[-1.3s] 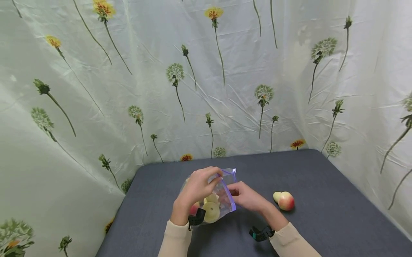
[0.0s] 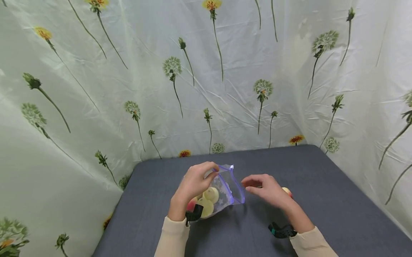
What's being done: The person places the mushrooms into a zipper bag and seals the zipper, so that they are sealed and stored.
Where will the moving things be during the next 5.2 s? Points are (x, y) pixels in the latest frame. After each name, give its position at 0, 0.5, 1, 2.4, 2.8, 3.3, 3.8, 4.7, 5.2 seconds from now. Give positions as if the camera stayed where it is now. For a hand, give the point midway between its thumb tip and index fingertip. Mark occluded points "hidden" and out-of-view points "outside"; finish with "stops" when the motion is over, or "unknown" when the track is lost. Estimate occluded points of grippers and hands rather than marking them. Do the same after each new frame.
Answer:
toy mushroom with red and cream cap: (287, 192) (287, 192) (287, 192) (282, 192) (281, 192) (280, 192) (278, 192) (277, 189) (276, 189)
right hand: (242, 187) (258, 184) (266, 185) (274, 192) (275, 193) (275, 194) (274, 194) (270, 190) (269, 188)

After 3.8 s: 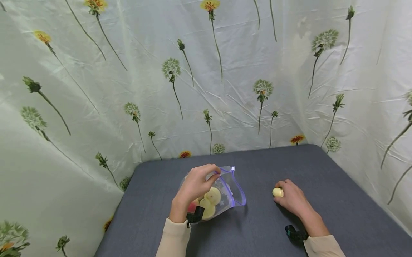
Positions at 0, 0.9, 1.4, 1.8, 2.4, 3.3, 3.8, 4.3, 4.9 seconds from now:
toy mushroom with red and cream cap: (278, 193) (276, 190) (276, 190) (274, 190) (271, 190) (266, 190) (264, 189) (262, 187) (254, 185)
right hand: (274, 195) (271, 191) (270, 189) (269, 188) (268, 187) (265, 188) (263, 186) (260, 185) (252, 183)

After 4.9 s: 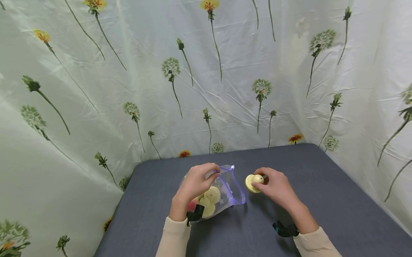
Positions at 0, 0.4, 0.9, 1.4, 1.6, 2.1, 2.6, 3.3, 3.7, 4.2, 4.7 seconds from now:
toy mushroom with red and cream cap: (254, 183) (250, 182) (246, 182) (242, 182) (240, 181) (235, 182) (231, 182) (223, 180) (221, 179) (215, 178) (209, 182)
left hand: (219, 176) (219, 176) (218, 176) (218, 176) (218, 176) (218, 176) (218, 176) (216, 174) (215, 173) (210, 169) (208, 168)
right hand: (252, 182) (248, 181) (243, 181) (239, 180) (237, 180) (232, 181) (230, 183) (224, 181) (221, 179) (214, 177) (210, 180)

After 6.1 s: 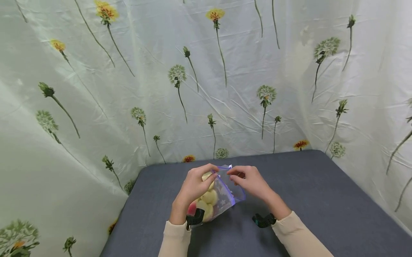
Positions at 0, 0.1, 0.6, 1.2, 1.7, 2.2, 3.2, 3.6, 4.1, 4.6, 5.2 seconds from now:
left hand: (217, 175) (218, 175) (225, 179) (230, 178) (238, 182) (241, 188) (245, 223) (245, 228) (243, 231) stops
right hand: (227, 177) (231, 173) (235, 170) (235, 169) (239, 169) (239, 172) (239, 173) (240, 173) (240, 173) (243, 172) (246, 171)

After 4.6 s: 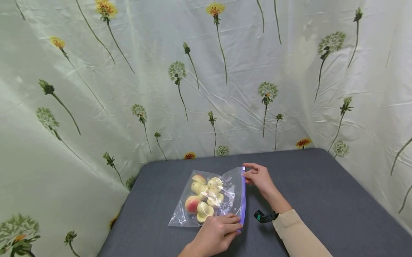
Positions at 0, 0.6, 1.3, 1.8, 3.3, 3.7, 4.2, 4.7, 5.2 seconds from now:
clear zipper bag with purple seal: (211, 200) (212, 199) (215, 201) (218, 204) (221, 207) stops
left hand: (241, 232) (240, 231) (240, 238) (251, 241) (242, 166) stops

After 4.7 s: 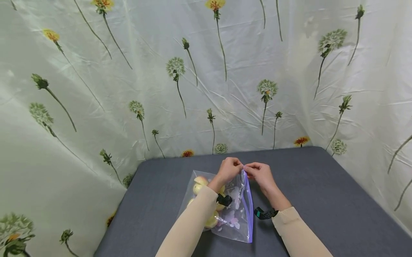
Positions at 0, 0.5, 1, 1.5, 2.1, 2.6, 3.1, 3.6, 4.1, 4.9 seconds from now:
right hand: (243, 168) (243, 166) (243, 167) (243, 167) (242, 169) (242, 172) (242, 175) (240, 175) (240, 176) (240, 180)

